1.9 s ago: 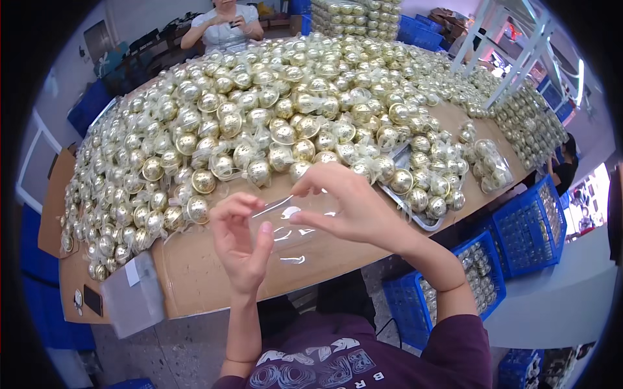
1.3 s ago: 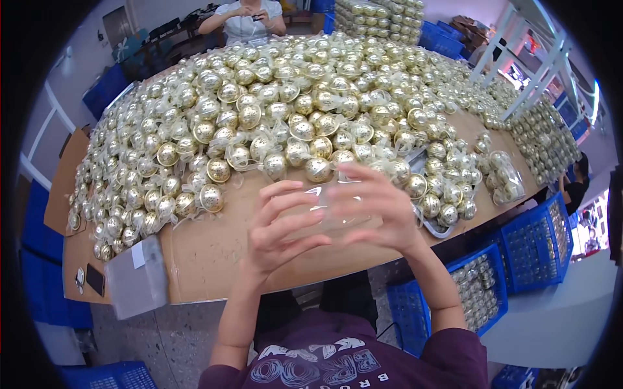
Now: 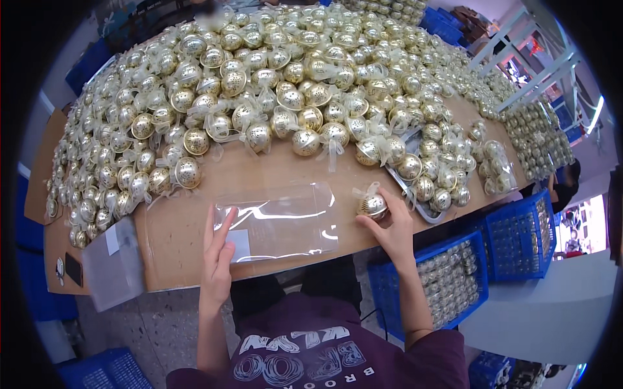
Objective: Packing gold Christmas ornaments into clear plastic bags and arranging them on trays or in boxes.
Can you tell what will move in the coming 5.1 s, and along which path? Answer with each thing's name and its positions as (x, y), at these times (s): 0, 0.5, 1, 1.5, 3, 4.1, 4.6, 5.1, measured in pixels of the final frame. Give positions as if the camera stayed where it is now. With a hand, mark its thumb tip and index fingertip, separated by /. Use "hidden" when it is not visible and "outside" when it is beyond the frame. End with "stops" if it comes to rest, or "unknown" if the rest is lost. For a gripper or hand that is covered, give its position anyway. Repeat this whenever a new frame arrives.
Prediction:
clear plastic box: (274, 224) (280, 232) (306, 228) (311, 233) (306, 232) (298, 231) (300, 229) (294, 233)
gold ball ornament with ribbon: (372, 205) (317, 231) (256, 223) (265, 227) (258, 222) stops
gold ball ornament with ribbon: hidden hidden hidden (411, 93) (266, 256) stops
gold ball ornament with ribbon: hidden hidden hidden hidden hidden (407, 124) (412, 79) (393, 178)
left hand: (230, 244)/(233, 213) (257, 247)/(240, 210) (281, 261)/(276, 225) (286, 262)/(280, 230) (282, 256)/(275, 225) stops
right hand: (361, 222)/(379, 192) (320, 253)/(318, 215) (347, 220)/(324, 199) (403, 88)/(422, 85) (324, 248)/(320, 248) (404, 140)/(406, 111) (401, 74)/(402, 68) (394, 200)/(401, 163)

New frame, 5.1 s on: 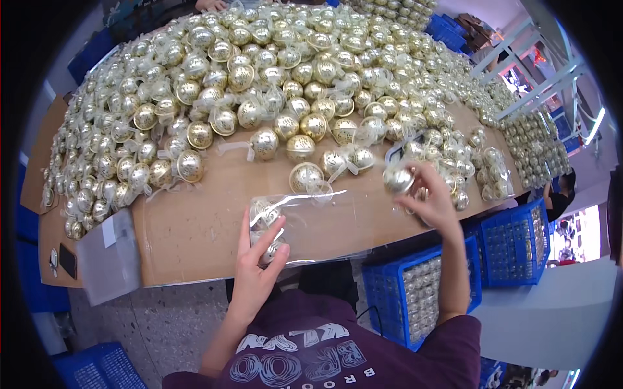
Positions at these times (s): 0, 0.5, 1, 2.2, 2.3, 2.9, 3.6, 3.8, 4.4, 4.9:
clear plastic box: (300, 229) (310, 230) (311, 224) (320, 228) stops
gold ball ornament with ribbon: (398, 179) (304, 227) (303, 207) (296, 210) stops
gold ball ornament with ribbon: hidden hidden hidden (370, 196) (371, 193) (370, 171) stops
gold ball ornament with ribbon: hidden hidden hidden hidden hidden (377, 131) (376, 137) (388, 144) (391, 212) (365, 225)
left hand: (286, 248)/(283, 220) (290, 252)/(289, 223) (289, 253)/(304, 225) (307, 229)/(303, 224) stops
right hand: (398, 201)/(407, 165) (316, 246)/(315, 208) (321, 229)/(323, 214) (366, 203)/(368, 179) (369, 199)/(370, 176) (394, 79)/(398, 67) (368, 151)/(378, 126) (375, 164)/(388, 131) (381, 229)/(399, 195) (367, 246)/(368, 212)

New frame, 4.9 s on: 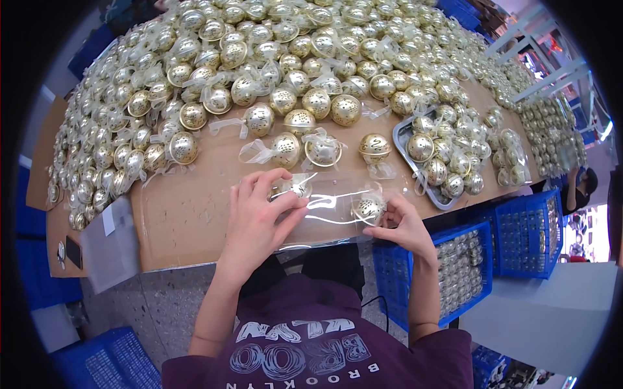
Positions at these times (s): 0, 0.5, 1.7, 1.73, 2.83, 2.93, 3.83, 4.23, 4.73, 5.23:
gold ball ornament with ribbon: (374, 148) (374, 148) (393, 161) (395, 163) (326, 206) (326, 207) (319, 186) stops
gold ball ornament with ribbon: (368, 207) (360, 220) (300, 231) (300, 231) (297, 229) (297, 229) hidden hidden hidden (299, 231)
gold ball ornament with ribbon: hidden hidden hidden hidden hidden hidden (396, 122) (371, 122) stops
gold ball ornament with ribbon: (421, 147) (421, 147) (421, 147) (421, 147) (421, 147) (421, 147) (420, 149) (420, 150) (393, 181) (356, 215)
left hand: (301, 212)/(297, 206) (295, 206)/(303, 186) (308, 217)/(312, 186) (309, 217)/(312, 186) unknown
right hand: (369, 229)/(372, 193) (362, 243)/(360, 210) (381, 173)/(388, 148) (379, 176)/(389, 152) (337, 225)/(332, 190) (338, 225)/(333, 193) (394, 130)/(413, 115) (424, 156)/(435, 149) (384, 198)/(399, 165) (355, 235)/(359, 201)

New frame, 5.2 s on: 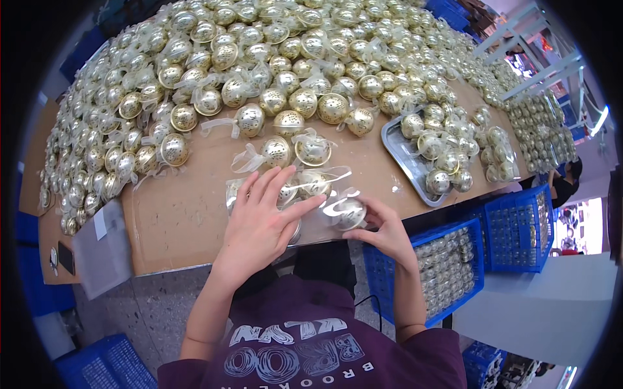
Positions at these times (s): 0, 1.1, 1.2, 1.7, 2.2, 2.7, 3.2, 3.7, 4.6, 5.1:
clear plastic box: (294, 209) (307, 204) (305, 205) (306, 206) (301, 209) (315, 214) (328, 198) (519, 132) (518, 148) (518, 148)
clear plastic box: hidden hidden hidden hidden hidden hidden hidden hidden (237, 229) (281, 290)
gold ball ornament with ribbon: (312, 185) (291, 185) (289, 190) (295, 189) (293, 192) hidden hidden hidden hidden hidden
gold ball ornament with ribbon: (347, 213) (333, 194) (334, 201) (336, 200) hidden hidden hidden hidden hidden hidden
left hand: (293, 215)/(320, 197) (293, 212)/(267, 179) (290, 201)/(274, 190) (291, 187)/(244, 164) (288, 193)/(242, 167) (310, 196)/(304, 150) (320, 215)/(296, 168) (198, 204)/(176, 172) (258, 271)/(255, 256) (272, 305)/(277, 241)
right hand: (346, 233)/(350, 199) (360, 214)/(361, 170) (360, 208)/(364, 178) (334, 204)/(342, 181) (327, 204)/(330, 189) (332, 198)/(335, 187) (308, 243)/(392, 182) (515, 149)/(537, 139) (263, 218)/(237, 218) (280, 266)/(281, 226)

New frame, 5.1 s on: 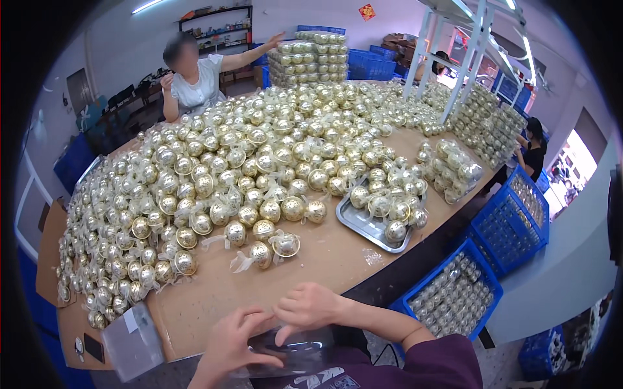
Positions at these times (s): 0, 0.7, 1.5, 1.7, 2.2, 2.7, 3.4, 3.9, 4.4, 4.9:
clear plastic box: (287, 352) (280, 284) (273, 286) (275, 293) (271, 294) (272, 292) (290, 300) (207, 305) (287, 299) (304, 312)
gold ball ornament with ribbon: (315, 211) (315, 211) (315, 211) (315, 211) (315, 211) (315, 211) (315, 211) (315, 210) (344, 259) (304, 311)
left hand: (284, 365)/(274, 316) (234, 288)/(238, 284) (263, 308)/(216, 284) (262, 306)/(231, 299) (264, 302)/(228, 302) (267, 304)/(220, 295) (300, 331)/(295, 316) (163, 318)/(142, 304) (250, 313)/(236, 290) (262, 318)/(260, 293)
right hand: (283, 336)/(274, 305) (322, 244)/(310, 258) (318, 279)/(320, 247) (312, 287)/(318, 244) (289, 299)/(281, 285) (296, 298)/(290, 285) (292, 290)/(288, 277) (320, 221)/(313, 192) (340, 273)/(343, 245) (310, 329)/(301, 298)

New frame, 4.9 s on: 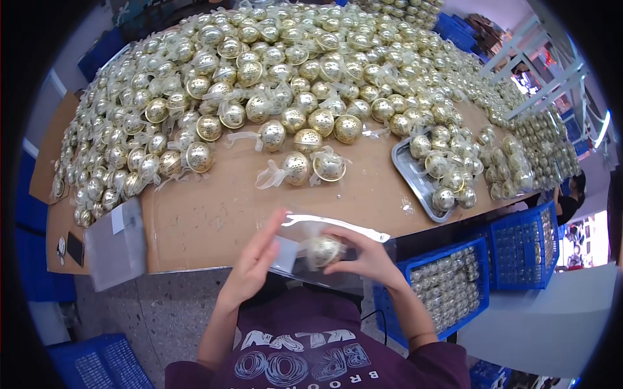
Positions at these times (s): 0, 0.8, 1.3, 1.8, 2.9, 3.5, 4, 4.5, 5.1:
clear plastic box: (329, 253) (324, 238) (321, 229) (307, 230) (306, 226) (301, 229) stops
gold ball ornament with ribbon: (324, 250) (296, 231) (279, 219) (257, 214) (259, 212) hidden hidden hidden (253, 212)
gold ball ornament with ribbon: hidden (403, 126) (394, 235) (264, 247) (261, 245) stops
gold ball ornament with ribbon: hidden hidden hidden hidden (368, 173) (398, 140) (401, 178) (398, 199) (405, 203)
gold ball ornament with ribbon: hidden hidden hidden hidden (362, 149) (360, 149) (329, 150) (314, 172) (205, 168)
right hand: (325, 272)/(327, 234) (403, 133)/(399, 114) (382, 253)/(394, 214) (294, 251)/(284, 228) (359, 182)/(372, 157) (418, 127)/(385, 119) (419, 186)/(393, 150) (416, 203)/(386, 173) (394, 218)/(412, 189)

